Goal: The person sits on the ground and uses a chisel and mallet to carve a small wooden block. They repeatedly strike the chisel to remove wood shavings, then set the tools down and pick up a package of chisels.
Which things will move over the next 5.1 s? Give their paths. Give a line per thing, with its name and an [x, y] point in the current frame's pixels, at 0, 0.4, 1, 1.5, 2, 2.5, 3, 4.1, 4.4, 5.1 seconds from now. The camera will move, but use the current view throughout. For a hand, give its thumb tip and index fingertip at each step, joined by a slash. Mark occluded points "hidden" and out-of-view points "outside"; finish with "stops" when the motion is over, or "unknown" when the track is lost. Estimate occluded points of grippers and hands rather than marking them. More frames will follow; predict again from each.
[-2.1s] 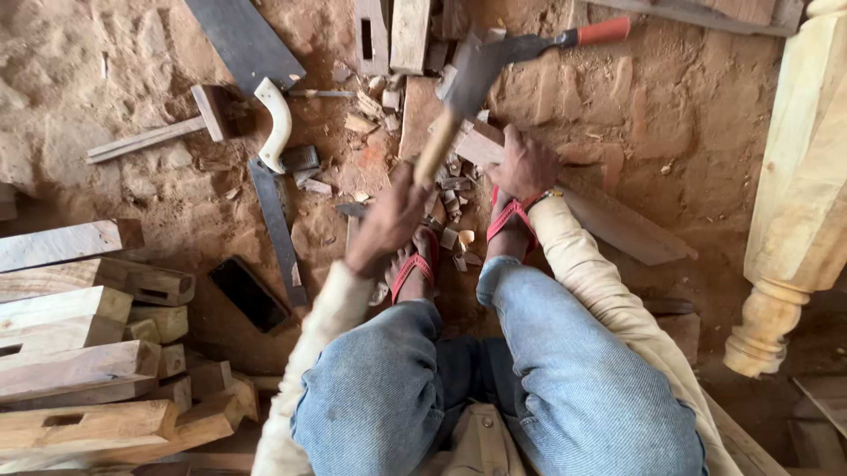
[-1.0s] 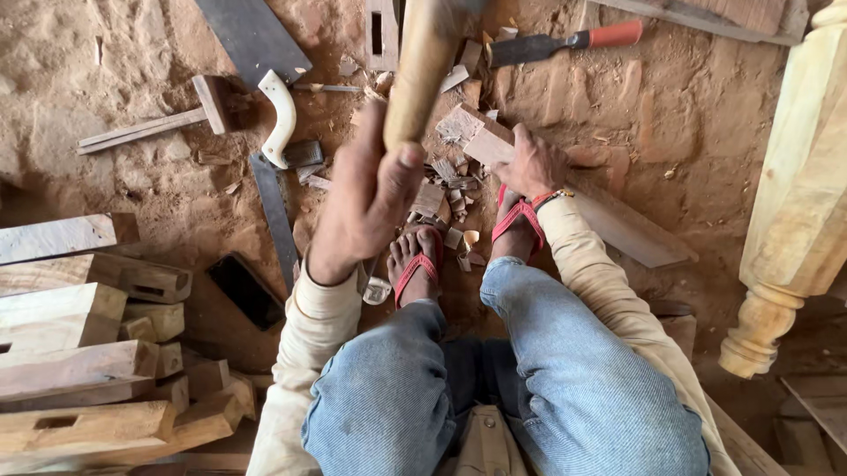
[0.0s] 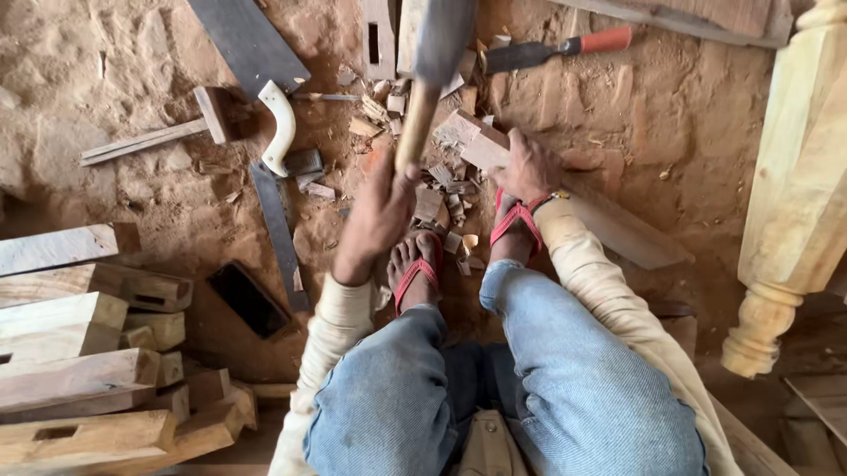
wooden-handled mallet with gray head: [420, 114] [448, 139] [444, 125] [421, 80] [422, 100] [455, 146] [440, 154] [423, 94] [436, 161] [414, 137]
left hand: [412, 166]/[416, 166] [432, 183]/[434, 189] [428, 180]/[426, 177] [392, 186]/[387, 166] [400, 179]/[399, 177] [439, 195]/[430, 179] [428, 191]/[424, 187] [400, 174]/[400, 163] [432, 185]/[428, 178] [411, 184]/[414, 180]

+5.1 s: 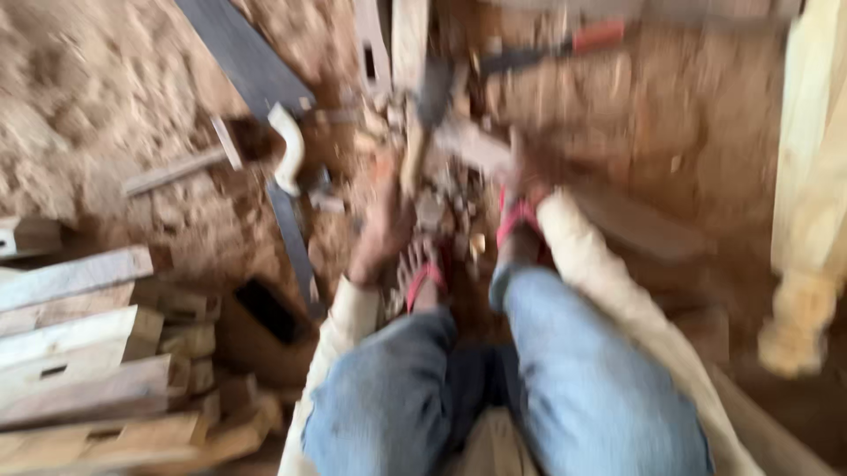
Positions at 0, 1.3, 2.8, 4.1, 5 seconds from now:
wooden-handled mallet with gray head: [416, 145] [423, 195] stops
wooden plank with tenon end: [577, 198] [581, 180] [591, 160] [588, 171] [594, 179]
left hand: [415, 191]/[419, 187] [426, 208]/[424, 212] [423, 217]/[421, 225] [424, 213]/[428, 221] [424, 205]/[425, 218]
right hand: [493, 172]/[512, 138] [490, 159]/[514, 129] [510, 126]/[509, 115] [499, 159]/[515, 114] [504, 161]/[524, 119]

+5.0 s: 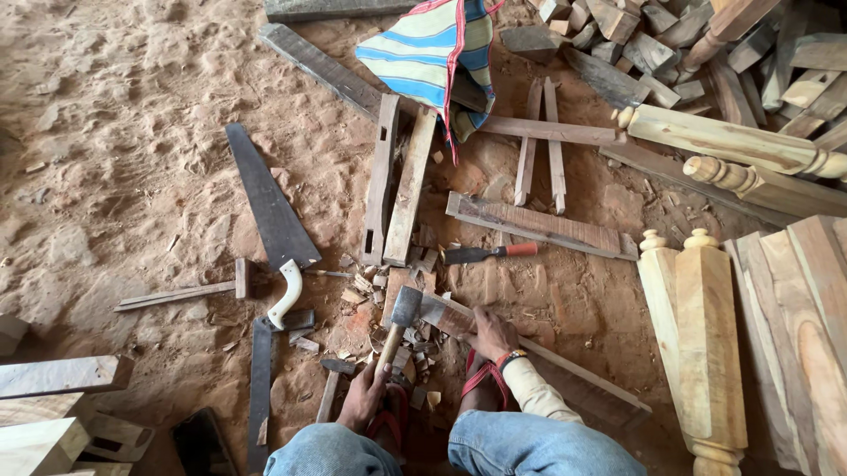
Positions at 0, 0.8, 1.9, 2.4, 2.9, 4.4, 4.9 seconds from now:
wooden plank with tenon end: [532, 360] [533, 358] [520, 358] [520, 353] [517, 356] [506, 338] [508, 346]
clear plastic blade package with red label: hidden hidden hidden hidden hidden [549, 349] [553, 367]
left hand: [390, 361]/[388, 377] [349, 321]/[347, 317] unknown

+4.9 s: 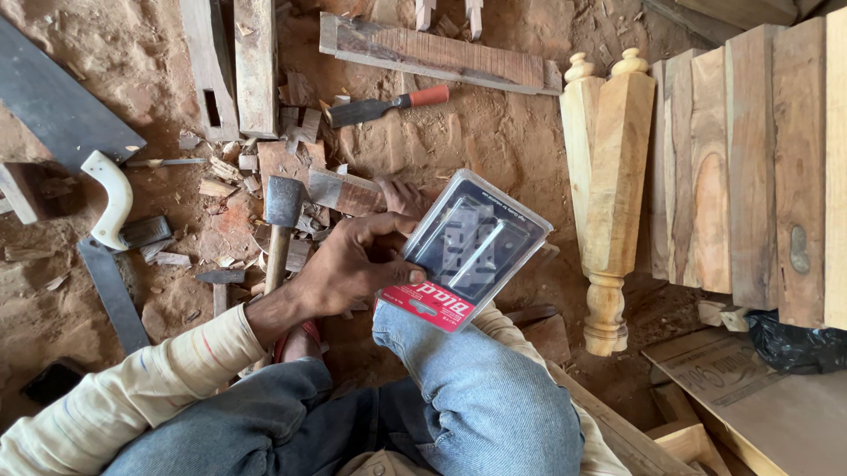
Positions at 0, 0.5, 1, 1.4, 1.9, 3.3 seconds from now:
wooden plank with tenon end: [418, 216] [418, 215] [418, 215] [426, 215] [430, 213] [441, 218]
clear plastic blade package with red label: [466, 251] [468, 259] [467, 260] [472, 261] [473, 251] [398, 217]
left hand: [420, 279]/[431, 236] [420, 284]/[436, 247] [421, 287]/[436, 250] [422, 285]/[440, 248] [420, 277]/[440, 245] [403, 258]/[368, 181]
right hand: [369, 223]/[380, 176] [369, 218]/[383, 176] [367, 218]/[380, 176] [363, 217]/[375, 174] [368, 221]/[380, 178] [423, 217]/[417, 210]

